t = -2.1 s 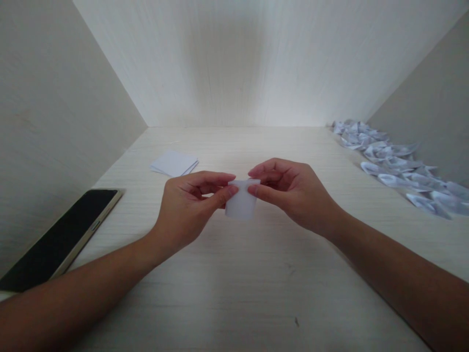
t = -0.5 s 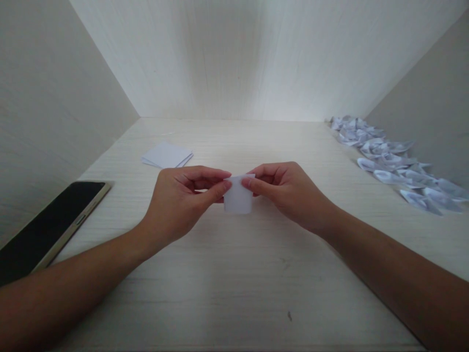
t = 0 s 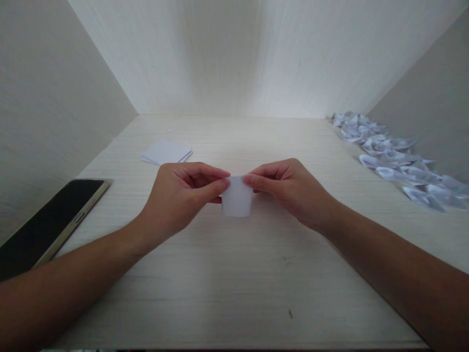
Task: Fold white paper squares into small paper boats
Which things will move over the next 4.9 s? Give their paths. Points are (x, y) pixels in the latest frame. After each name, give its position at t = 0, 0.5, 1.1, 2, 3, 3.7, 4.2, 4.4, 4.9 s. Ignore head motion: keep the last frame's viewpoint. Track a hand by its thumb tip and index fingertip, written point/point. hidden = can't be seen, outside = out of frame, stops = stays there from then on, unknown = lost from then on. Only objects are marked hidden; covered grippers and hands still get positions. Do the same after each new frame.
folded white paper sheet: (237, 197) (240, 211) (243, 219) (246, 224) (246, 183) (231, 207) (226, 215) (237, 205) (249, 185)
left hand: (233, 180)/(231, 177) (239, 192)/(237, 189) (244, 202)/(239, 191) (243, 223)/(244, 197) (248, 197)/(234, 177) (255, 221)/(245, 184) (255, 229)/(247, 186) (250, 222)/(241, 184) (256, 220)/(242, 178)
right hand: (239, 177)/(240, 189) (234, 191)/(238, 199) (236, 197)/(248, 211) (238, 200)/(251, 212) (254, 162)/(259, 175) (235, 201)/(234, 204) (235, 210)/(231, 215) (242, 187)/(244, 194) (253, 161)/(260, 172)

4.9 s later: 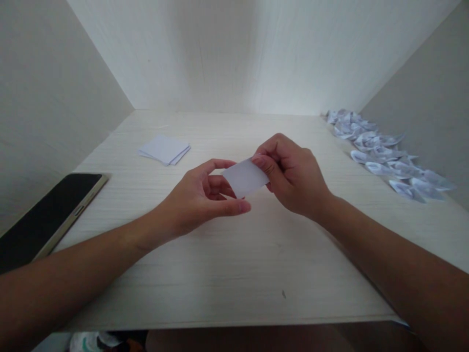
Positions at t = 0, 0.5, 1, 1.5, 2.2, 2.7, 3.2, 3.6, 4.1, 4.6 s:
folded white paper sheet: (245, 177) (231, 178) (230, 178) (227, 174) (258, 149) (239, 211) (231, 173) (229, 170) (228, 172) (227, 166)
left hand: (252, 209)/(239, 172) (250, 201)/(235, 168) (244, 198)/(232, 170) (238, 192)/(228, 163) (235, 185)/(227, 166) (246, 200)/(239, 169) (231, 171)/(219, 160) (224, 166)/(216, 159) (223, 162)/(223, 152) (225, 162)/(218, 147)
right hand: (250, 154)/(256, 165) (228, 183)/(240, 175) (228, 198)/(243, 202) (249, 154)/(262, 163) (257, 163)/(274, 171) (244, 217)/(261, 213) (232, 188)/(247, 185) (243, 178)/(237, 152) (242, 180)/(229, 175) (240, 173)/(236, 177)

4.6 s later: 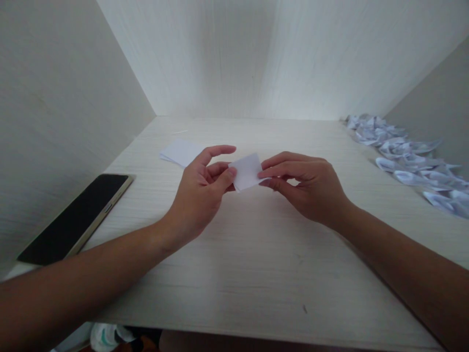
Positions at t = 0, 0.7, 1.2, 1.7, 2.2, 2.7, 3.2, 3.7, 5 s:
folded white paper sheet: (246, 172) (258, 166) (251, 169) (253, 165) (253, 166) (253, 165) (256, 171) (254, 179) (250, 195)
left hand: (245, 169)/(238, 153) (256, 170)/(253, 166) (256, 175)/(256, 183) (258, 175)/(250, 173) (256, 169)/(244, 155) (258, 170)/(246, 158) (254, 171)/(251, 166) (256, 176)/(256, 171) (256, 182)/(261, 177)
right hand: (259, 179)/(255, 183) (261, 175)/(261, 173) (254, 186)/(257, 184) (258, 178)/(265, 181) (259, 177)/(271, 172) (264, 170)/(270, 161) (259, 171)/(264, 163) (253, 179)/(259, 166) (249, 186)/(257, 177)

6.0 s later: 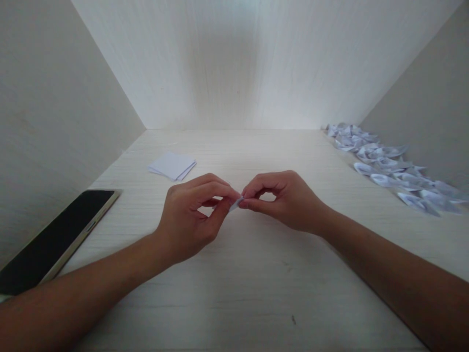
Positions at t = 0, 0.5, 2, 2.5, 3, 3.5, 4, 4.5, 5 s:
folded white paper sheet: (235, 203) (237, 202) (236, 203) (234, 203) (237, 209) (240, 208) (241, 211) (235, 215) (232, 212)
left hand: (234, 196)/(242, 201) (235, 195)/(248, 193) (238, 193)/(238, 190) (233, 192)/(241, 190) (242, 194)/(240, 185) (245, 197)/(238, 180) (247, 208)/(243, 191) (256, 216)/(248, 204) (257, 216)/(244, 184)
right hand: (235, 206)/(244, 204) (245, 202)/(247, 206) (238, 202)/(247, 189) (238, 200)/(249, 184) (234, 195)/(242, 186) (237, 195)/(244, 187) (235, 196)/(246, 206) (233, 203)/(244, 214) (233, 207)/(242, 216)

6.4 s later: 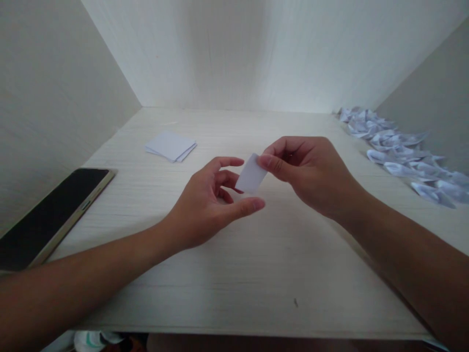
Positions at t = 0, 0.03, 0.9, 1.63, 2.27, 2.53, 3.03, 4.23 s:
folded white paper sheet: (251, 175) (247, 180) (244, 191) (249, 194) (250, 195) (251, 191) (261, 189) (239, 211)
left hand: (262, 205)/(243, 167) (262, 202)/(243, 166) (255, 207)/(253, 174) (259, 178)/(254, 184) (258, 195)/(250, 181) (257, 187)/(253, 170) (252, 175)/(242, 178) (235, 194)/(230, 199)
right hand: (244, 161)/(260, 170) (240, 166)/(256, 174) (240, 192)/(269, 204) (246, 196)/(259, 187) (250, 190)/(256, 179) (249, 182)/(257, 176) (247, 182)/(252, 182) (253, 209)/(251, 219)

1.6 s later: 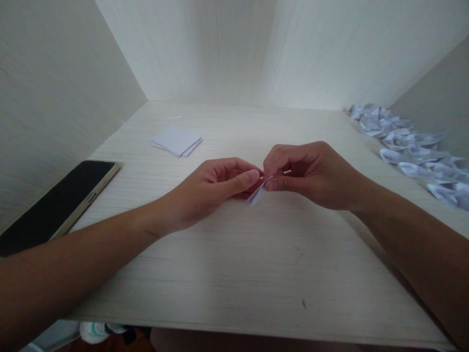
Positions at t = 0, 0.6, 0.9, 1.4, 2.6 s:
folded white paper sheet: (259, 191) (259, 192) (261, 188) (270, 186) (246, 208)
left hand: (270, 174)/(263, 180) (268, 191)/(260, 177) (267, 184)/(262, 166) (262, 171)/(251, 174) (242, 190)/(236, 195)
right hand: (256, 192)/(268, 184) (261, 186)/(267, 175) (260, 177)/(267, 172) (256, 178)/(261, 178) (261, 206)/(258, 217)

